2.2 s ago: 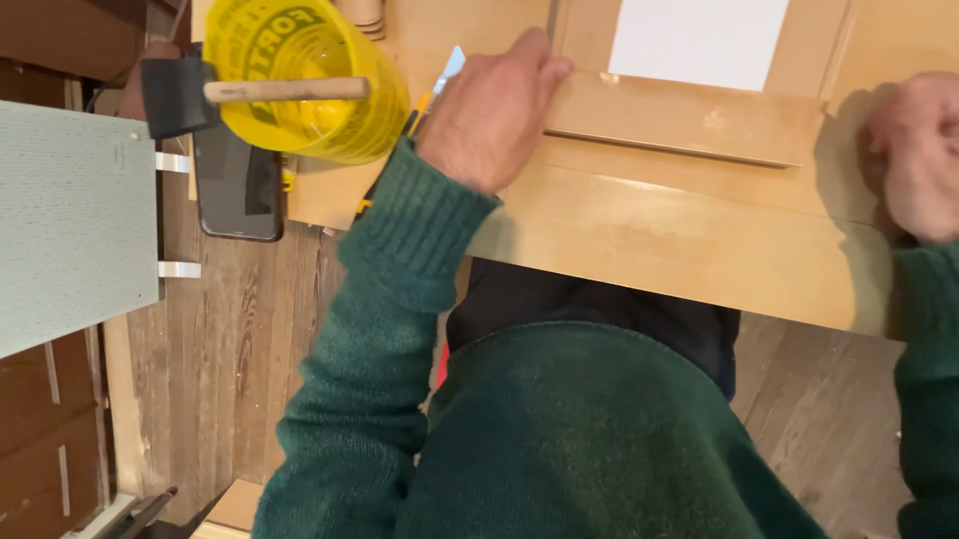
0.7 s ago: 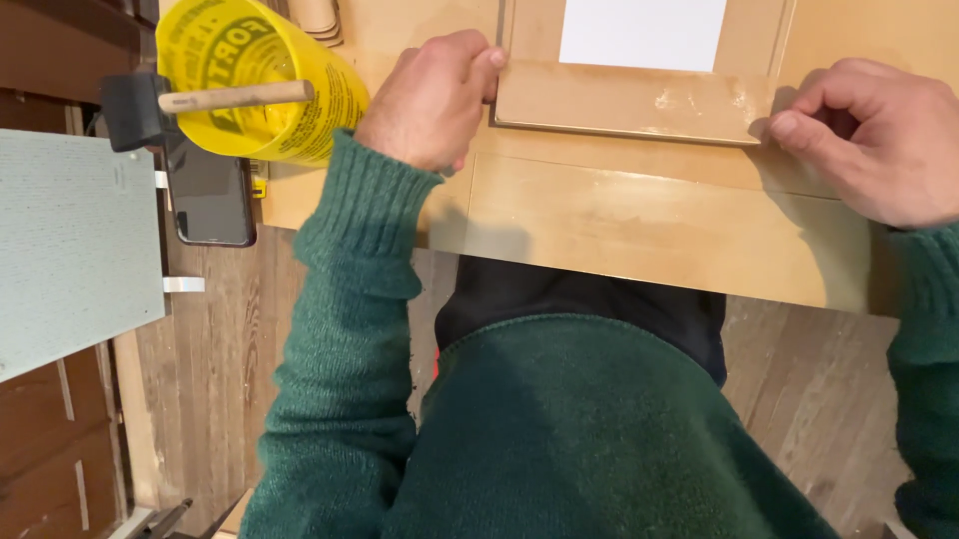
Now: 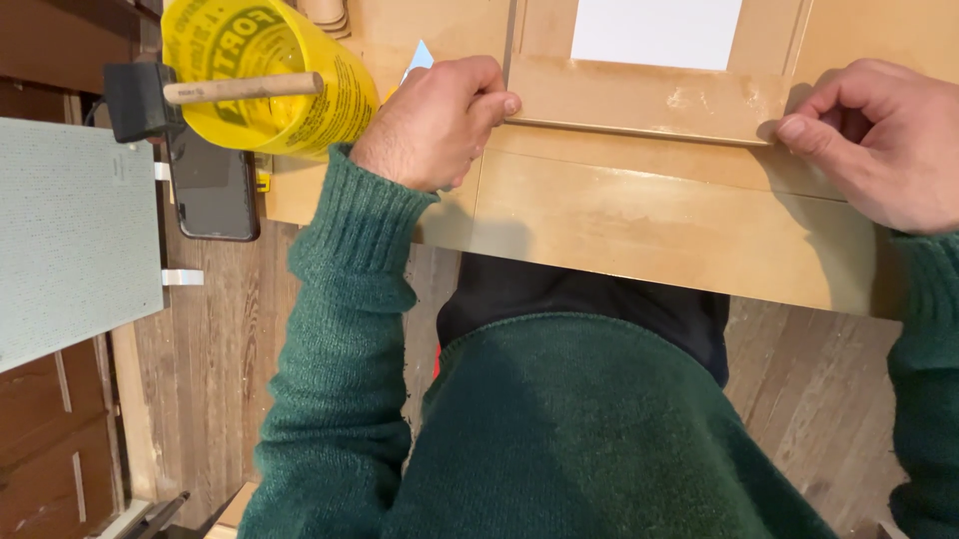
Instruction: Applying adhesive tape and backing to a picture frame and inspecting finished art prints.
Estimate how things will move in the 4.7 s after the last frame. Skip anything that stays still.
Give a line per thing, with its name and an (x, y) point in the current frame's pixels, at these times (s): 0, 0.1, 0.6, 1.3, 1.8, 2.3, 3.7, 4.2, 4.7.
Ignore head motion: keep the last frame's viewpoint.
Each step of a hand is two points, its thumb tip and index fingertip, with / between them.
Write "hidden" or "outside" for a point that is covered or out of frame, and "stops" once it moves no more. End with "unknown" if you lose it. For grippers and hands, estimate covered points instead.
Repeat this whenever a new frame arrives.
left hand: (513, 94)/(488, 116) (510, 99)/(489, 121) (510, 100)/(494, 118) (549, 123)/(528, 122) (580, 157)/(580, 145) (576, 154)/(567, 166) (507, 148)/(511, 140) (509, 148)/(505, 152) (513, 161)/(524, 144)
right hand: (786, 127)/(803, 122) (785, 129)/(803, 124) (696, 112)/(740, 66) (809, 193)/(883, 134) (683, 163)/(693, 164) (669, 153)/(685, 174) (744, 182)/(759, 163) (774, 173)/(784, 161) (716, 164)/(734, 145)

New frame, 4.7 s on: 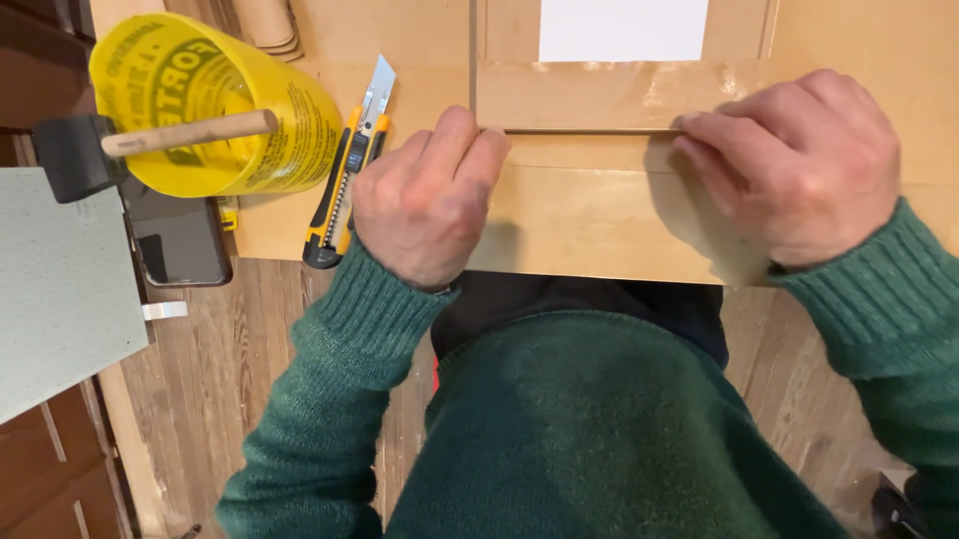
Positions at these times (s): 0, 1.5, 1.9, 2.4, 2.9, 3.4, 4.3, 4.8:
left hand: (476, 156)/(485, 138) (632, 144)/(625, 143) (640, 143)/(630, 143) (631, 145)/(621, 144) (447, 90)/(422, 102) (458, 107)/(447, 112) (479, 103)/(465, 107) (474, 101)/(462, 106)
right hand: (687, 137)/(703, 116) (702, 137)/(718, 161) (701, 136)/(714, 159) (704, 140)/(718, 155) (728, 137)/(738, 118) (679, 131)/(689, 114) (604, 119)/(626, 119) (707, 116)/(722, 108)

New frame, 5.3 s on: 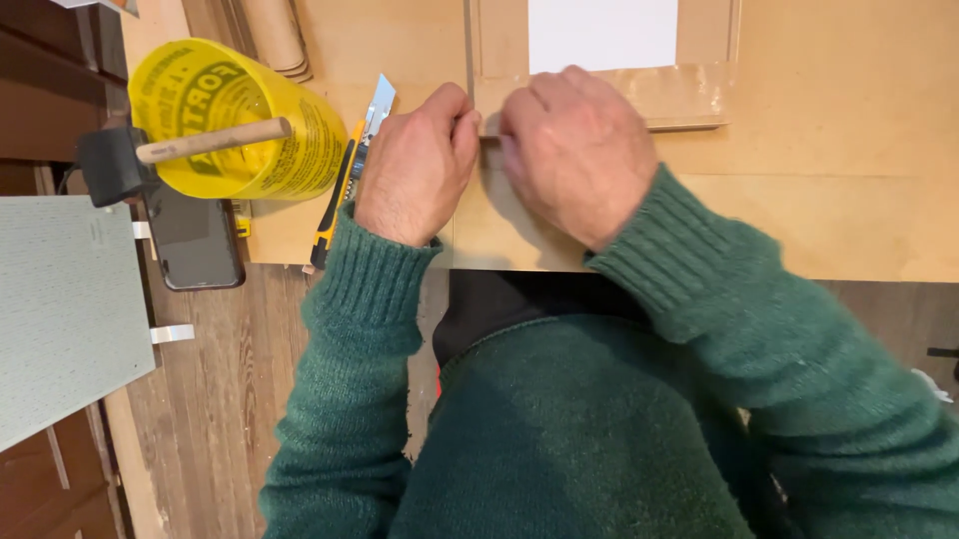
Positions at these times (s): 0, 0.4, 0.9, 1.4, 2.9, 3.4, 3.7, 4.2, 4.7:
right hand: (511, 139)/(527, 126) (762, 118)/(781, 114) (763, 92)/(804, 86) (723, 88)/(775, 79) (662, 140)/(749, 66) (751, 89)/(768, 99) (747, 92)/(768, 105) (750, 91)/(774, 104) (756, 85)/(776, 93)

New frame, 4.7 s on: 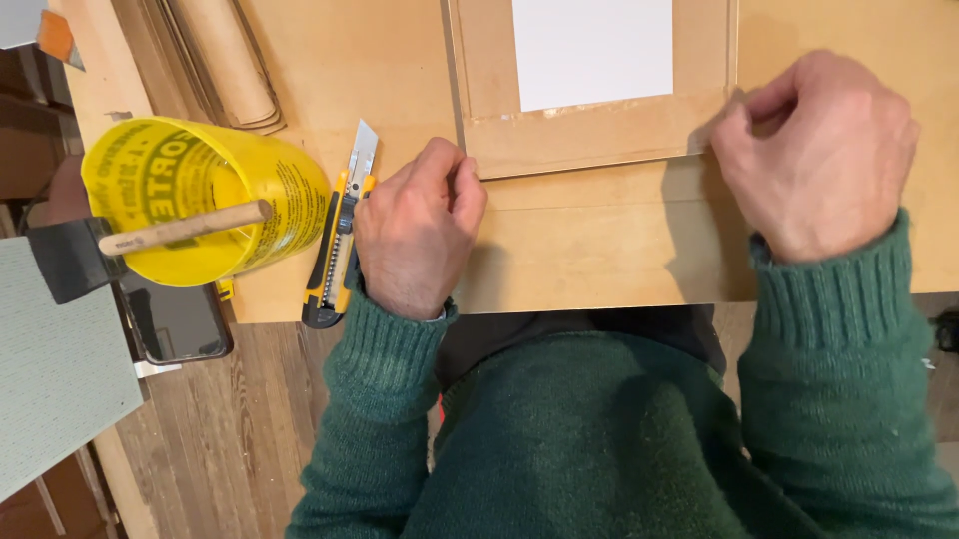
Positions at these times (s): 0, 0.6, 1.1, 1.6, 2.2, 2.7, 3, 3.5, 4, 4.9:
left hand: (465, 160)/(455, 172) (462, 161)/(451, 173) (460, 162)/(449, 175) (460, 164)/(450, 174) (463, 189)/(447, 191) (492, 187)/(469, 194) (481, 166)/(460, 173) (478, 157)/(455, 163) (479, 146)/(456, 153) (498, 173)/(480, 189)
right hand: (754, 106)/(774, 114) (763, 103)/(777, 107) (748, 102)/(792, 105) (765, 106)/(812, 94) (887, 181)/(862, 184) outside/(942, 198) (935, 240)/(918, 225) (931, 244)/(916, 224) (930, 238)/(919, 222) (952, 223)/(942, 207)

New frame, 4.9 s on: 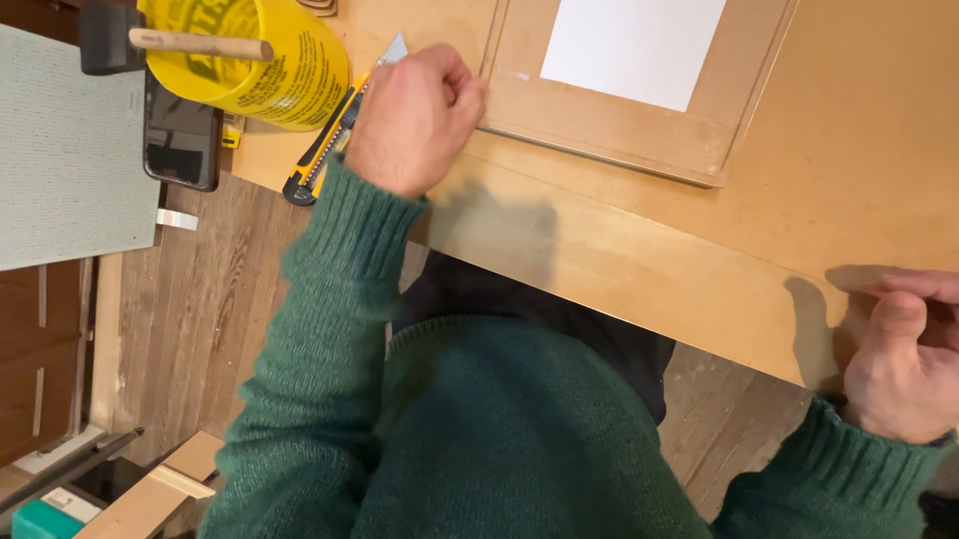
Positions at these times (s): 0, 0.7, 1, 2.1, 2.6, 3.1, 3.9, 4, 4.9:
picture frame with brown paper backing and white label: (623, 63) (623, 63) (652, 18) outside stops
gray cloth: hidden hidden (876, 160) (837, 170) (749, 113) (512, 83) (754, 128) (753, 130) (526, 115)
left hand: (478, 84)/(458, 98) (461, 83)/(456, 45) (458, 80)/(469, 39) (447, 49)/outside (472, 113)/outside (480, 102)/(493, 4) (475, 105)/(480, 29) (474, 101)/(477, 30) (492, 82)/(487, 71)

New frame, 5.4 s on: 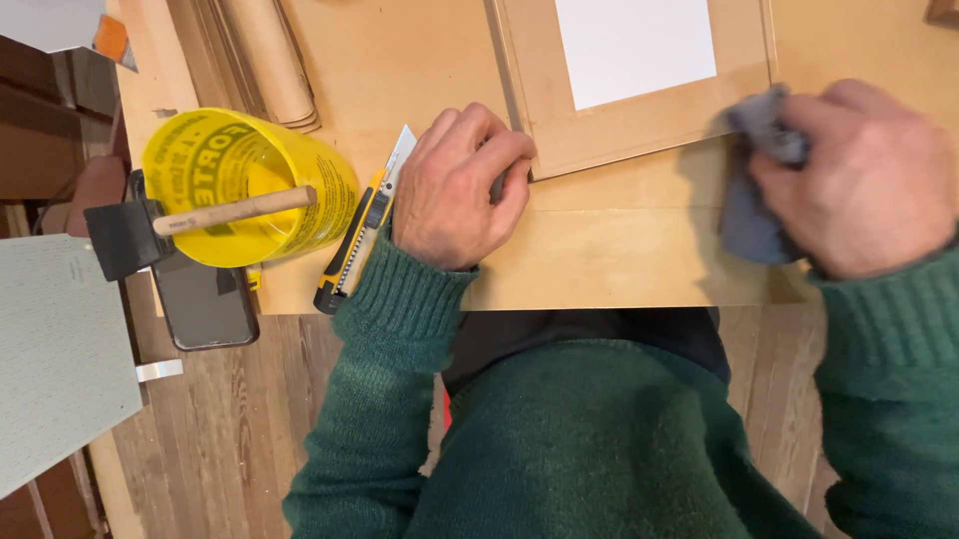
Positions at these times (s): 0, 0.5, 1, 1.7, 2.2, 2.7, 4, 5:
gray cloth: (761, 168) (784, 145) (622, 180) (778, 139) (573, 164) (643, 223) (766, 120) (672, 217)
left hand: (521, 164)/(525, 156) (529, 167)/(532, 155) (529, 174)/(533, 163) (533, 173)/(534, 161) (524, 178)/(519, 168) (520, 179)/(527, 169) (529, 184)/(520, 143) (552, 180)/(523, 135)
right hand: (757, 155)/(776, 127) (784, 97)/(806, 87) (616, 160)/(629, 132) (785, 101)/(788, 93) (561, 154)/(575, 132) (624, 199)/(622, 171) (727, 91)/(750, 71) (618, 178)/(572, 132)

